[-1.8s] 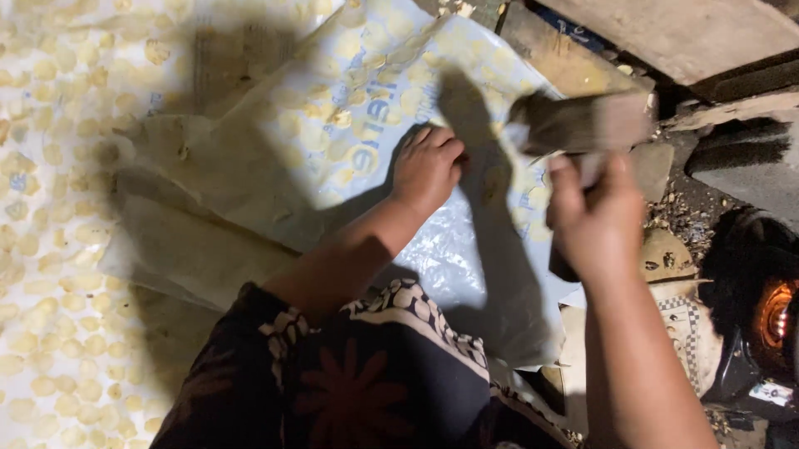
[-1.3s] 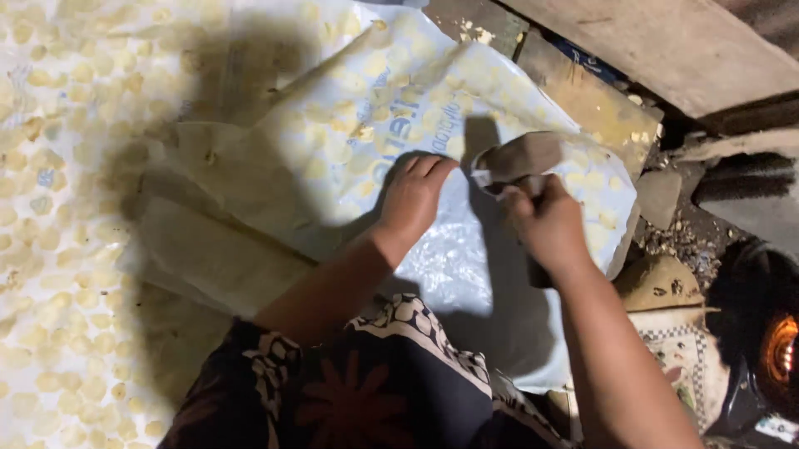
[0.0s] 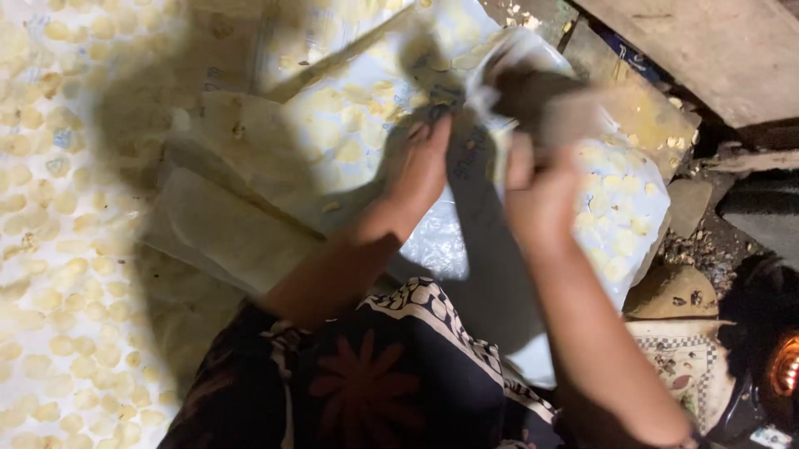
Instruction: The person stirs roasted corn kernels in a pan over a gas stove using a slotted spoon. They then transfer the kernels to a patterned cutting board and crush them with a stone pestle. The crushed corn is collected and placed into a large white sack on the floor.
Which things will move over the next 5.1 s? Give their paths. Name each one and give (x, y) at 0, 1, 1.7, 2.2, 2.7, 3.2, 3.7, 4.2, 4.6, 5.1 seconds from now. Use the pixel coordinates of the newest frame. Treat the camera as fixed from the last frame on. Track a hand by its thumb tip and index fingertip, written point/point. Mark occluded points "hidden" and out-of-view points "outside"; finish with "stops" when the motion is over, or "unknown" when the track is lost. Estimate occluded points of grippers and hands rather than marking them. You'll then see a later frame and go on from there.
short metal hammer: (544, 131) (491, 190) (477, 174) (496, 168) (457, 194) (456, 217) (533, 301) (558, 237) (560, 261) (560, 261)
white plastic sheet with flattened yellow chips: (456, 150) (454, 163) (454, 163) (454, 163) (454, 163) (461, 177) (489, 185) (479, 135) (486, 150) (486, 150)
left hand: (450, 143)/(449, 116) (429, 194)/(434, 182) (420, 200)/(417, 176) (429, 199)/(422, 193) (384, 185)/(394, 179) (389, 182)/(401, 182) (495, 173)/(500, 129) (501, 117)/(486, 60) (387, 188)/(394, 175) unknown
right hand: (500, 144)/(513, 146) (480, 203)/(511, 201) (465, 183)/(493, 178) (485, 179)/(502, 184) (450, 209)/(477, 202) (452, 237)/(477, 231) (516, 306)/(527, 318) (541, 252)/(544, 244) (796, 406)/outside outside

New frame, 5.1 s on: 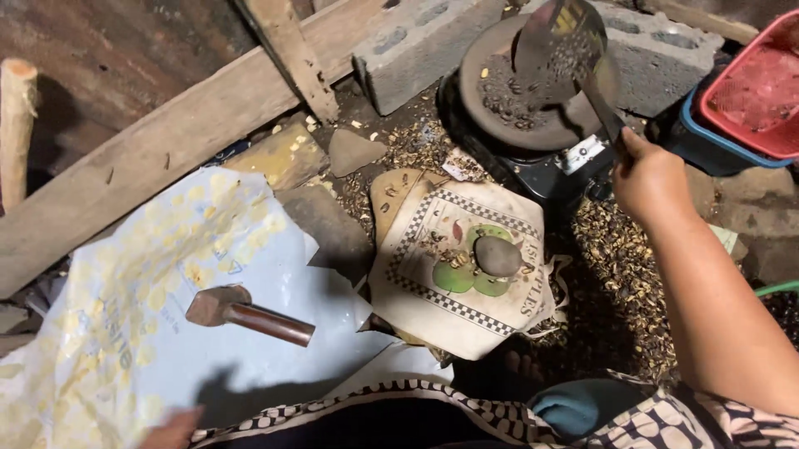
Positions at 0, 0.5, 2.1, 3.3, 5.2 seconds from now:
slotted spoon with wooden handle: (591, 90) (540, 129) (563, 125) (593, 133) (551, 136)
right hand: (621, 161)/(621, 135) (570, 163)/(564, 154) (594, 159)/(592, 157) (629, 170)/(632, 166) (595, 169)/(591, 167)

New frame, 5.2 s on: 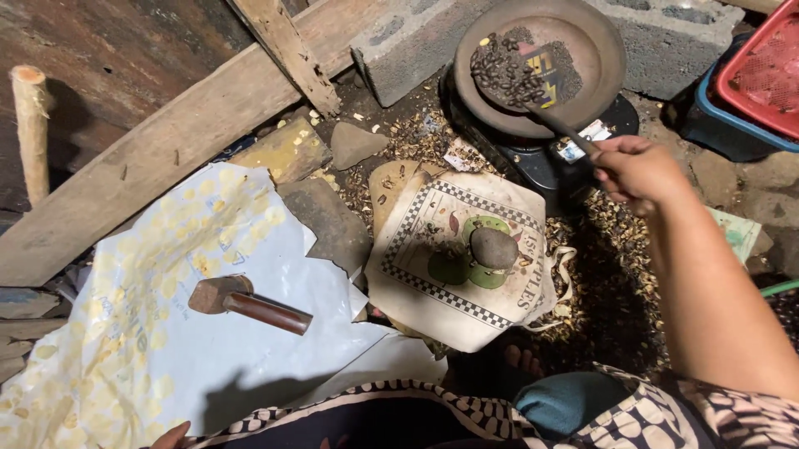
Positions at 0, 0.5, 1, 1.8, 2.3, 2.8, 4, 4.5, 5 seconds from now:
slotted spoon with wooden handle: (552, 122) (556, 109) (561, 107) (586, 105) (564, 106) (554, 97) (554, 113) (603, 117) (603, 117)
handful of roasted kernels: hidden hidden hidden hidden hidden hidden hidden (534, 84) (511, 86)
right hand: (597, 156)/(594, 153) (598, 144)/(595, 140) (596, 145)/(591, 139) (617, 143)/(618, 141) (606, 148)/(602, 141) (592, 135)/(590, 129) (605, 150)/(601, 143) (535, 79)/(560, 72) (517, 82)/(523, 82)

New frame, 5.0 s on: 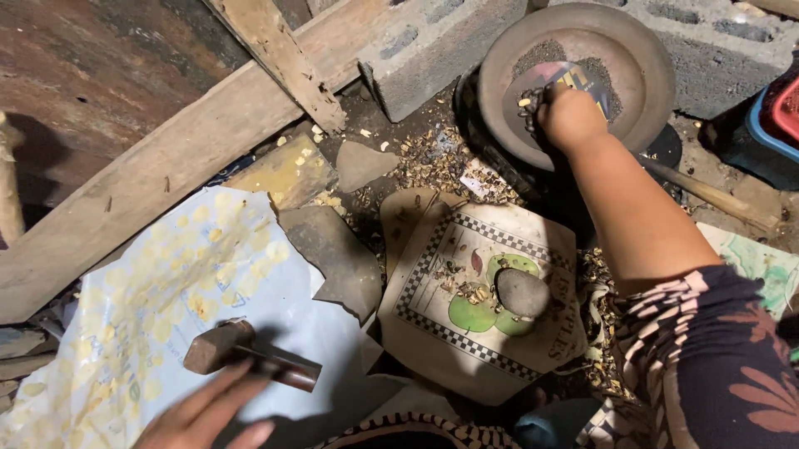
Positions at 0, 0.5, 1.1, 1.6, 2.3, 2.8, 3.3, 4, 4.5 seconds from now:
round gray stone pestle: (522, 293) (522, 293) (522, 293) (533, 308) (527, 299) (521, 295) (472, 292) (479, 282) (470, 280)
handful of roasted kernels: (541, 110) (485, 182) (465, 279) (475, 293) hidden hidden hidden hidden hidden
left hand: (278, 410)/(281, 358) (451, 195)/(469, 210) (472, 281)/(476, 271) (475, 298)/(476, 287) (478, 290)/(473, 284) (475, 289)/(468, 276) (453, 288)/(454, 274) (461, 288)/(459, 272) (446, 287)/(446, 272)
right hand: (548, 107)/(553, 106) (508, 158)/(504, 152) (514, 355)/(505, 335) (555, 338)/(522, 304) (524, 324)/(531, 294) (524, 321)/(530, 289) (477, 310)/(472, 278) (474, 302)/(474, 266) (468, 296)/(473, 265)

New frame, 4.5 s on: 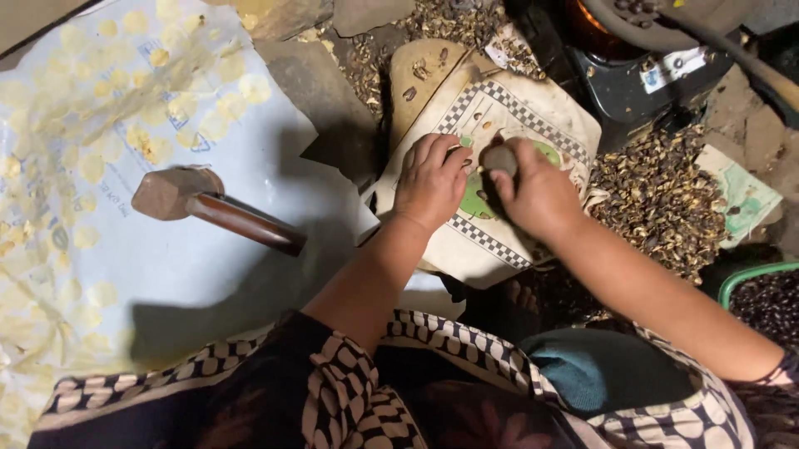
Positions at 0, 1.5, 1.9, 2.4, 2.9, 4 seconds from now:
round gray stone pestle: (499, 162) (495, 162) (494, 145) (483, 151) (482, 156) (466, 158)
left hand: (464, 170)/(470, 151) (469, 165)/(467, 151) (449, 167)/(455, 154) (460, 171)/(456, 150) (455, 168)/(454, 157) (444, 173)/(443, 147)
right hand: (494, 180)/(506, 146) (495, 185)/(495, 148) (491, 165)/(498, 130) (483, 176)/(486, 137) (485, 182)/(486, 144) (472, 181)/(473, 140)

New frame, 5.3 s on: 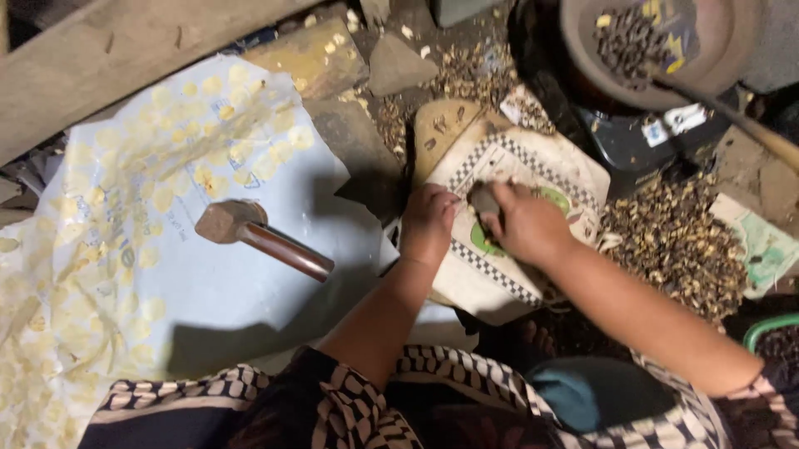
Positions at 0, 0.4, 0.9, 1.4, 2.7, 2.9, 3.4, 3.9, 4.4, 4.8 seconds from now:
round gray stone pestle: (486, 200) (469, 200) (499, 204) (495, 188) (541, 177) (547, 194) (561, 194) stops
handful of roasted kernels: hidden hidden (495, 224) (495, 224) (495, 224) (495, 224) (495, 224) (509, 219) (481, 218) (474, 233)
left hand: (458, 207)/(457, 198) (446, 213)/(450, 197) (470, 202)/(472, 186) (445, 206)/(454, 195) (465, 220)/(458, 186) (461, 236)/(455, 204) (501, 229)/(502, 228) (499, 217)/(498, 227) (474, 226)/(459, 234) (476, 222)/(495, 227)
right hand: (490, 221)/(490, 189) (475, 220)/(474, 186) (504, 226)/(506, 196) (491, 208)/(500, 176) (536, 210)/(531, 175) (550, 228)/(546, 207) (528, 252)/(531, 239) (535, 237)/(535, 239) (517, 245)/(522, 243) (506, 231)/(501, 226)

